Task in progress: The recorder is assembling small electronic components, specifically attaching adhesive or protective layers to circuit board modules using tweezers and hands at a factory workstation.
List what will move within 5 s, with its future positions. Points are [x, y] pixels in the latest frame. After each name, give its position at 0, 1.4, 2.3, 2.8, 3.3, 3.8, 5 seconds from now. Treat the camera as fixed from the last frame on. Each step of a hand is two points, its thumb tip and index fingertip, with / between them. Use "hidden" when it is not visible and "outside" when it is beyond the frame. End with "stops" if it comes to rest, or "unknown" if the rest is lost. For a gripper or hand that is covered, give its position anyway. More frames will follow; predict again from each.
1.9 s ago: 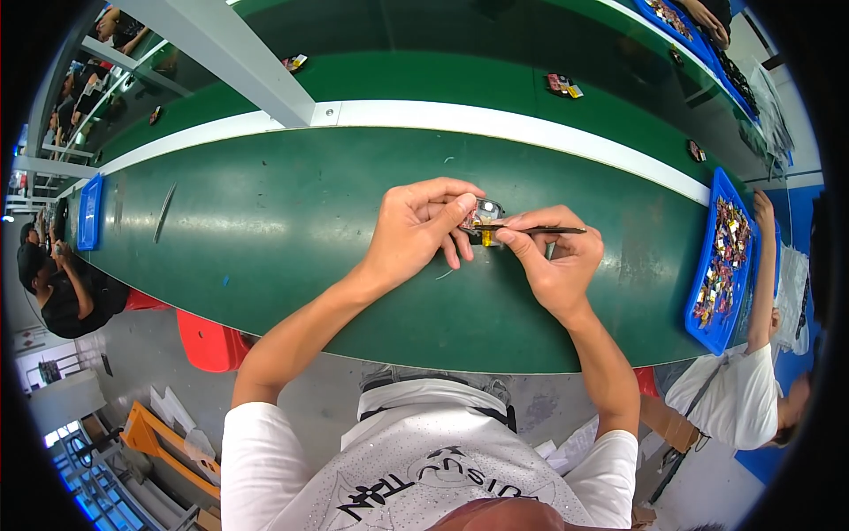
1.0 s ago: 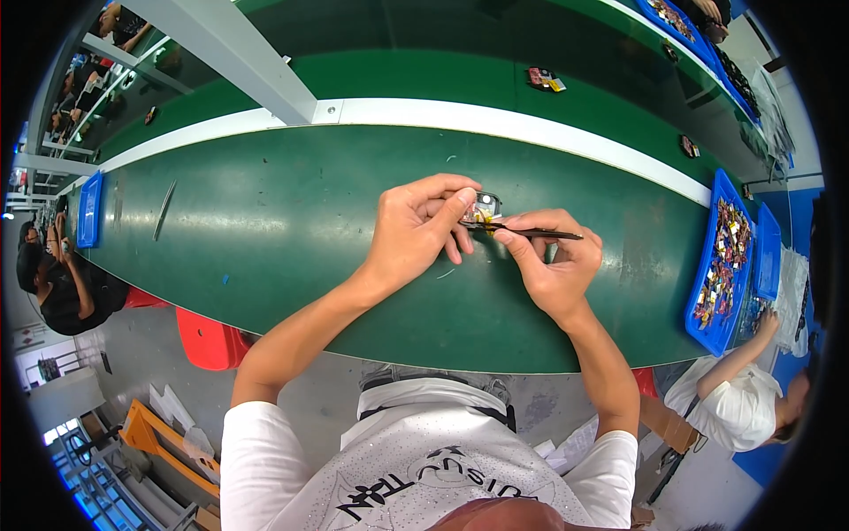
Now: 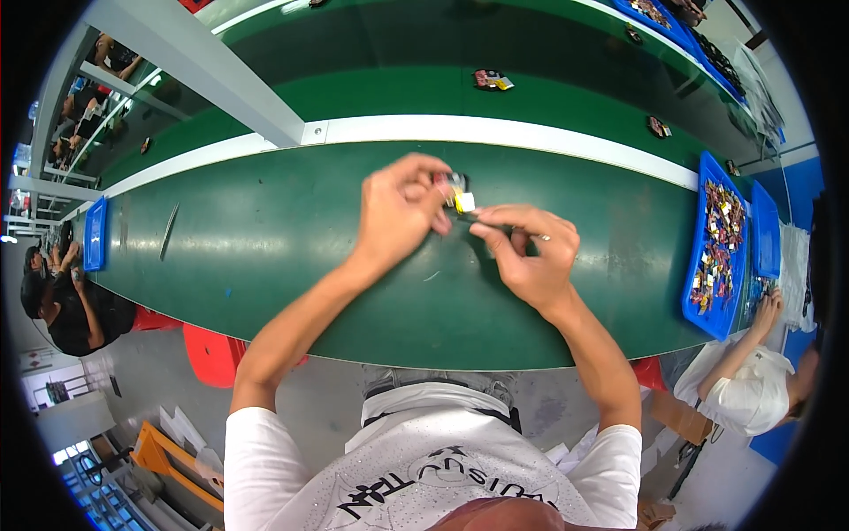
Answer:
black tweezers: [508, 227] [519, 205] [515, 214] [514, 210] [519, 216] [519, 222] [511, 228]
small black circuit module: [456, 195] [328, 80] stops
small black circuit module: [492, 80] [461, 205] [450, 200] [450, 202] [457, 208] [455, 202] [445, 196]
left hand: [446, 182]/[448, 170] [452, 191]/[447, 185] [457, 202]/[453, 191] [462, 207]/[459, 196] [458, 198]/[466, 200] [459, 199]/[465, 192] [450, 194]/[455, 189]
right hand: [483, 224]/[489, 220] [495, 211]/[503, 203] [492, 216]/[501, 208] [496, 211]/[502, 205] [494, 220]/[502, 212] [492, 223]/[499, 216] [488, 227]/[498, 218]

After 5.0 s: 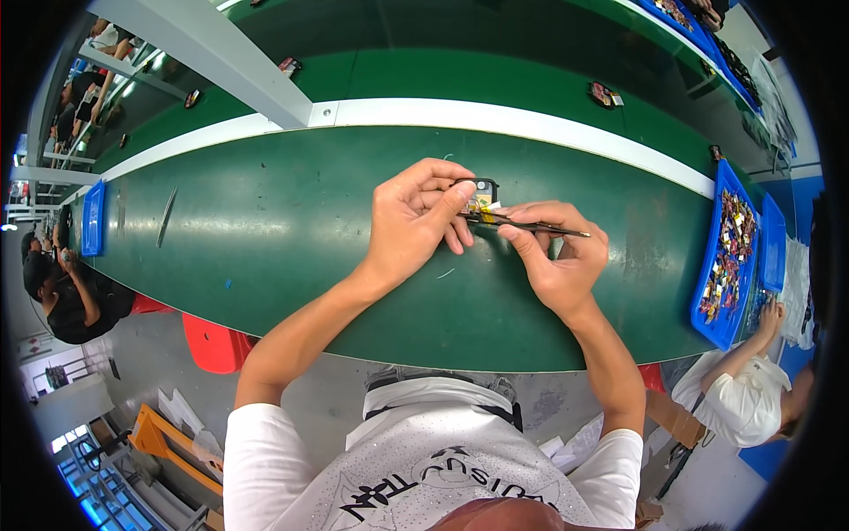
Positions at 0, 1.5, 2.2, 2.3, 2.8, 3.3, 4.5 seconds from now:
black tweezers: [531, 226] [525, 225] [527, 203] [520, 200] [531, 193] [534, 201] [538, 204]
small black circuit module: [479, 200] [495, 202] [401, 57] stops
small black circuit module: [605, 96] [605, 96] [605, 96] [605, 96] [510, 120] [470, 190] [483, 201]
left hand: [467, 186]/[472, 180] [470, 181]/[472, 170] [506, 55]/[499, 52] [534, 68]/[520, 67] [489, 107]/[487, 101] [456, 180]/[455, 169] [469, 195]/[472, 181]
right hand: [506, 223]/[518, 214] [500, 218]/[505, 216] [505, 200]/[516, 192] [501, 201]/[514, 193] [506, 196]/[517, 187] [510, 205]/[518, 196] [514, 207]/[521, 199]

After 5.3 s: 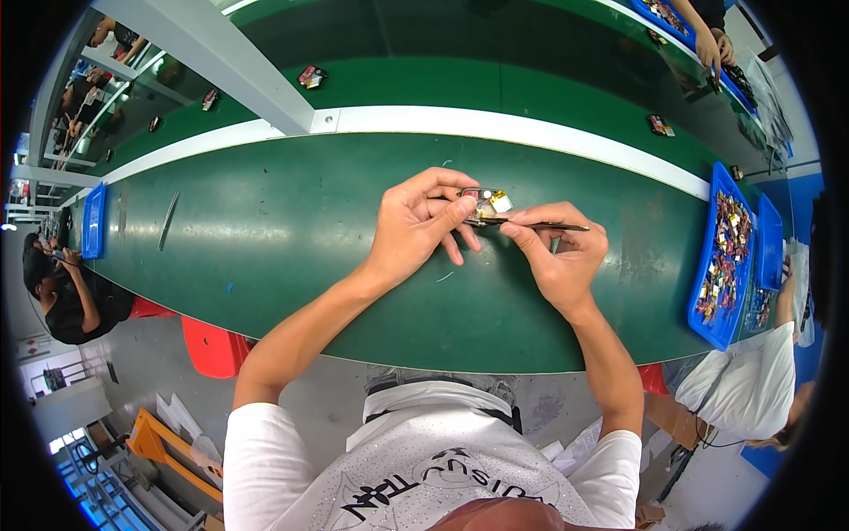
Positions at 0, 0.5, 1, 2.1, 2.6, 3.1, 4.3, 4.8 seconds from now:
black tweezers: [533, 224] [533, 225] [535, 223] [524, 238] [520, 238] [547, 208] [518, 210] [516, 211]
small black circuit module: [483, 206] [484, 208] [480, 207] [480, 207] [480, 211] [445, 102] [391, 74] [391, 74]
small black circuit module: [659, 125] [659, 125] [659, 125] [659, 125] [659, 125] [659, 125] [607, 101] [601, 108]
left hand: [469, 199]/[476, 185] [470, 201]/[477, 185] [468, 198]/[475, 185] [474, 204]/[473, 187] [471, 202]/[470, 190] [441, 95]/[440, 91] [572, 86]/[555, 86] [564, 93]/[551, 91]
right hand: [508, 222]/[516, 216] [506, 223]/[516, 217] [507, 223]/[518, 214] [499, 231]/[505, 230] [495, 232]/[500, 231] [519, 205]/[530, 197] [500, 209]/[508, 207] [500, 213]/[509, 207]

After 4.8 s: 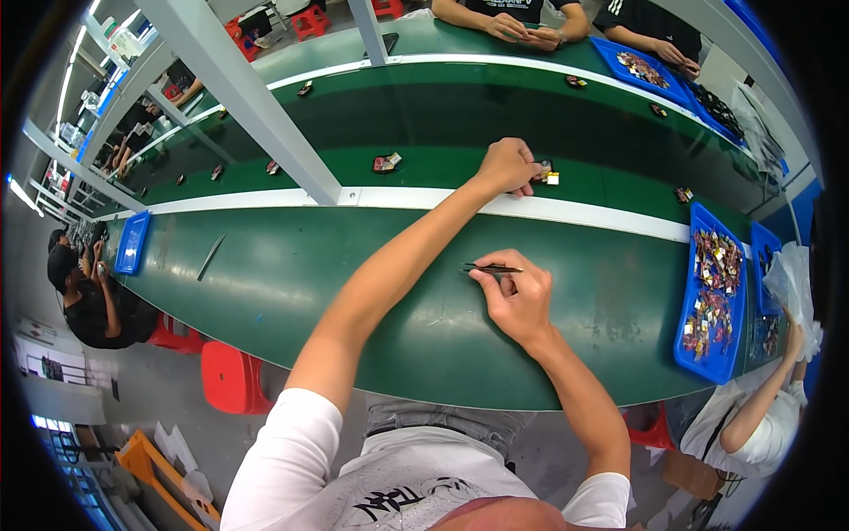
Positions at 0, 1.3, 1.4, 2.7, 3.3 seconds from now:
black tweezers: [492, 268] [511, 260] stops
small black circuit module: [545, 173] [452, 245] [452, 245] stops
left hand: [541, 168]/[530, 167] [457, 258]/[459, 245] stops

